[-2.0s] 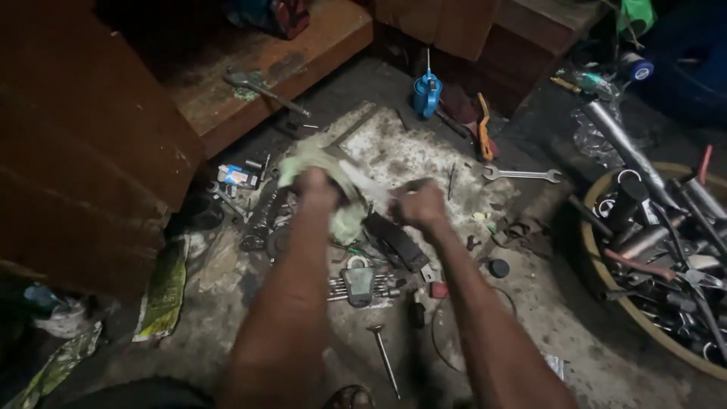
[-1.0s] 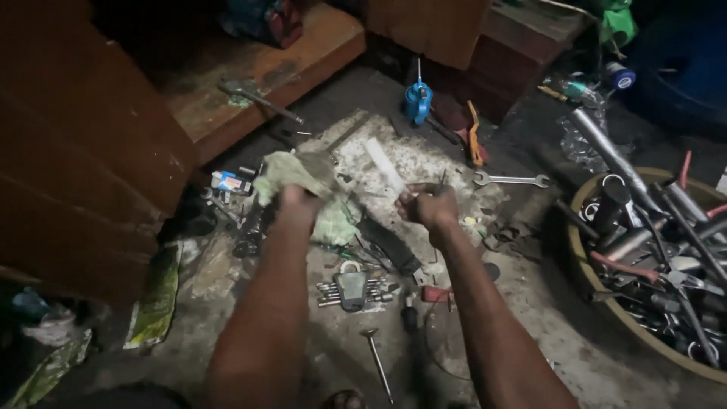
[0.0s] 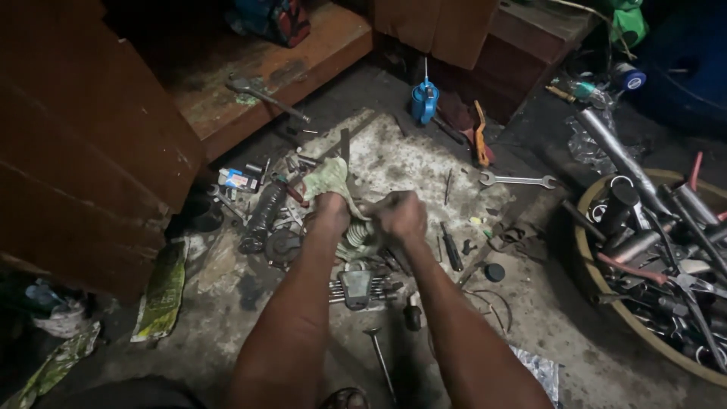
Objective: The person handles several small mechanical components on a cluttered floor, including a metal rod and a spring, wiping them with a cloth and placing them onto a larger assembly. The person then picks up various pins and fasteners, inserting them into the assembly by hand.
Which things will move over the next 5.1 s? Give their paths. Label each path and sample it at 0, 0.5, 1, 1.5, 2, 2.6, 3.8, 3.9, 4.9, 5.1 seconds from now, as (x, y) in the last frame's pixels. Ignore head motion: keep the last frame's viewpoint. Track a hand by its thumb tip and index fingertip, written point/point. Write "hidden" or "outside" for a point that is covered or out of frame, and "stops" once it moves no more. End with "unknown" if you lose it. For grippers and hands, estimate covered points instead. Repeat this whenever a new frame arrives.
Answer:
pale green cloth rag: (335, 191) (379, 209) (369, 192) (356, 188) (357, 169) (345, 175) (325, 163) (336, 168) (359, 194) (343, 188)
flat steel strip: (345, 148) (394, 171) (407, 162) (420, 152) (384, 156) (407, 155) (678, 241) stops
left hand: (345, 172)/(351, 178) (395, 178)/(396, 181) (381, 178)/(379, 176) (361, 172)/(360, 170) (379, 158)/(383, 156) (365, 164)/(370, 163) (322, 141)/(331, 131) (341, 145)/(341, 136) (379, 190)/(373, 188) (363, 170)/(372, 173)
right hand: (370, 212)/(377, 214) (401, 152)/(395, 165) (424, 136)/(409, 149) (461, 129)/(444, 139) (410, 147)/(393, 149) (448, 151)/(433, 157) (607, 146)/(634, 141) (557, 142)/(565, 139) (389, 200)/(389, 194) (375, 200)/(374, 193)

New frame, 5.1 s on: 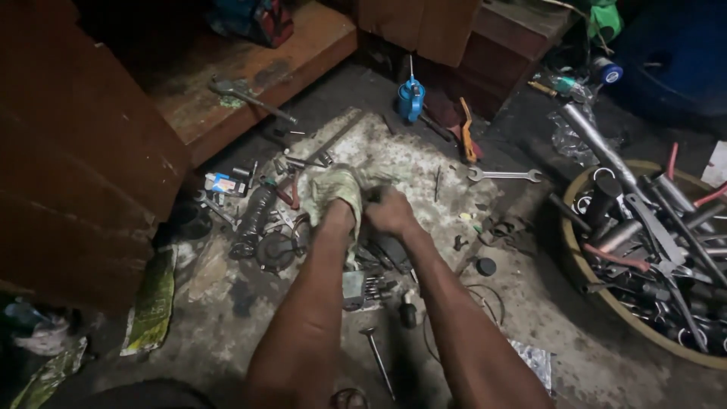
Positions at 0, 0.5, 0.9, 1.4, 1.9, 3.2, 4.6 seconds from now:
pale green cloth rag: (334, 191) (348, 191) (351, 194) (359, 197) (347, 195) (370, 204) (375, 206)
small black-handled screwdriver: hidden (365, 191) (385, 180) (371, 181) hidden (385, 196) (366, 184)
left hand: (353, 173)/(363, 175) (352, 163)/(364, 171) (370, 187)/(364, 179) (380, 188)/(373, 180) (365, 164)/(375, 166) (375, 170)/(392, 171) (353, 162)/(368, 167)
right hand: (366, 202)/(365, 195) (374, 197)/(372, 208) (394, 189)/(389, 193) (400, 181)/(408, 170) (366, 181)/(367, 186) (385, 159)/(393, 160) (399, 160)/(396, 163)

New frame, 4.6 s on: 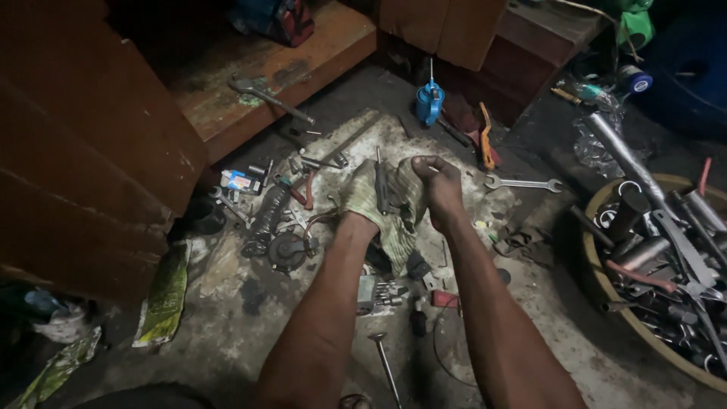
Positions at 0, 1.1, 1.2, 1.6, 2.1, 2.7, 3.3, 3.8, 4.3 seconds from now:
pale green cloth rag: (390, 207) (379, 198) (361, 190) (382, 200) (382, 218) (403, 206) (402, 205) (382, 207) (387, 185)
small black-handled screwdriver: (382, 184) (370, 166) (369, 165) (366, 165) (362, 166) hidden hidden hidden (374, 175)
left hand: (368, 162)/(384, 167) (374, 156)/(380, 163) (370, 154)/(380, 159) (378, 151)/(389, 151) (363, 152)/(378, 150) (387, 170)/(406, 165) (398, 168)/(410, 174) (388, 162)/(406, 162) (362, 146)/(402, 157)
right hand: (416, 161)/(414, 165) (390, 179)/(394, 176) (379, 186)/(381, 184) (387, 177)/(390, 180) (376, 188)/(379, 187) (425, 150)/(432, 145) (416, 150)/(421, 151) (395, 158)/(404, 159) (438, 155)/(431, 164)

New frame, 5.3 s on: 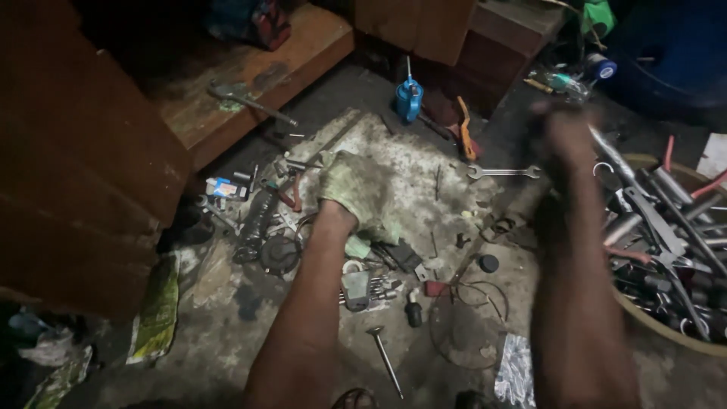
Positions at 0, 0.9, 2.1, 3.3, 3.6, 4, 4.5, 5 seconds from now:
pale green cloth rag: (357, 195) (320, 172) (362, 184) (339, 184) (349, 177) (336, 190) (360, 198) (362, 195)
flat steel strip with a hole: (423, 273) hidden hidden (390, 139) (346, 145) (324, 160) (394, 166) (399, 166)
left hand: (374, 189)/(368, 182) (297, 151)/(315, 140) (383, 167)/(387, 168) (346, 159)/(358, 161) (349, 157)/(358, 158) (331, 161)/(344, 157) (361, 179)/(365, 177) (367, 180)/(366, 179)
right hand: (531, 124)/(541, 111) (428, 231)/(436, 226) (395, 180)/(392, 175) (404, 165)/(404, 164) (372, 182)/(373, 168) (359, 194)/(365, 186) (410, 155)/(405, 159) (419, 153)/(415, 164)

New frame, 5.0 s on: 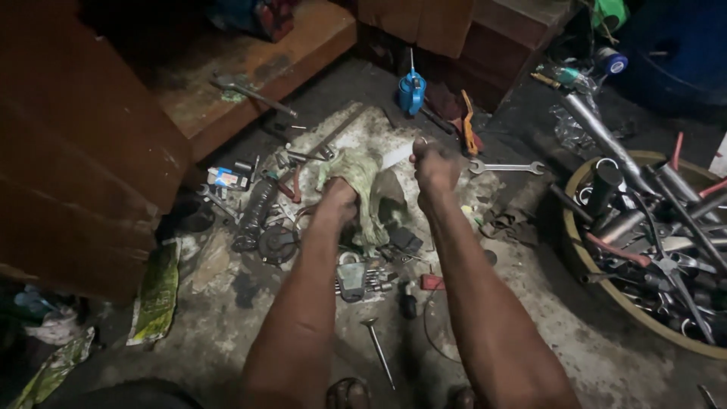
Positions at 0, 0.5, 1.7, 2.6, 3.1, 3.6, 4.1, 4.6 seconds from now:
pale green cloth rag: (361, 184) (355, 184) (359, 181) (338, 159) (350, 165) (349, 188) (349, 178) (308, 175)
flat steel strip with a hole: (398, 155) (395, 145) (401, 139) (368, 146) (448, 129) (538, 109) (679, 264) hidden
left hand: (367, 168)/(366, 167) (356, 153)/(360, 147) (359, 149)/(365, 148) (345, 135)/(356, 133) (357, 142)/(372, 140) (331, 155)/(347, 149) (327, 151)/(346, 142) (279, 152)/(304, 138)
right hand: (418, 141)/(414, 152) (421, 133)/(417, 144) (405, 136)/(402, 143) (375, 153)/(372, 160) (381, 159)/(380, 156) (528, 136)/(521, 140) (646, 152)/(638, 159) (409, 228)/(415, 217)

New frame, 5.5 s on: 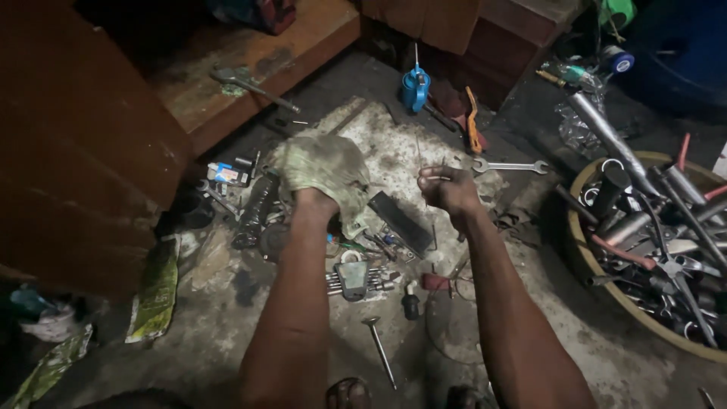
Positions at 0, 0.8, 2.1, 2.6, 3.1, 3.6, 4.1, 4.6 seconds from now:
pale green cloth rag: (324, 173) (362, 177) (367, 181) (371, 181) (341, 181) (324, 175) (321, 182) (319, 182)
thin metal rod: (420, 158) (384, 147) (380, 146) (404, 172) hidden hidden hidden hidden
left hand: (301, 150)/(330, 141) (372, 147)/(381, 155) (381, 159)/(389, 163) (395, 166)/(396, 172) (329, 144)/(342, 145) (300, 148)/(326, 142) (290, 156)/(313, 146) (288, 156)/(310, 147)
right hand: (421, 183)/(422, 177) (399, 182)/(393, 174) (407, 182)/(400, 181) (416, 174)/(402, 168) (647, 110)/(623, 85) (439, 174)/(426, 171) (382, 258)/(385, 247) (402, 227)/(399, 232)

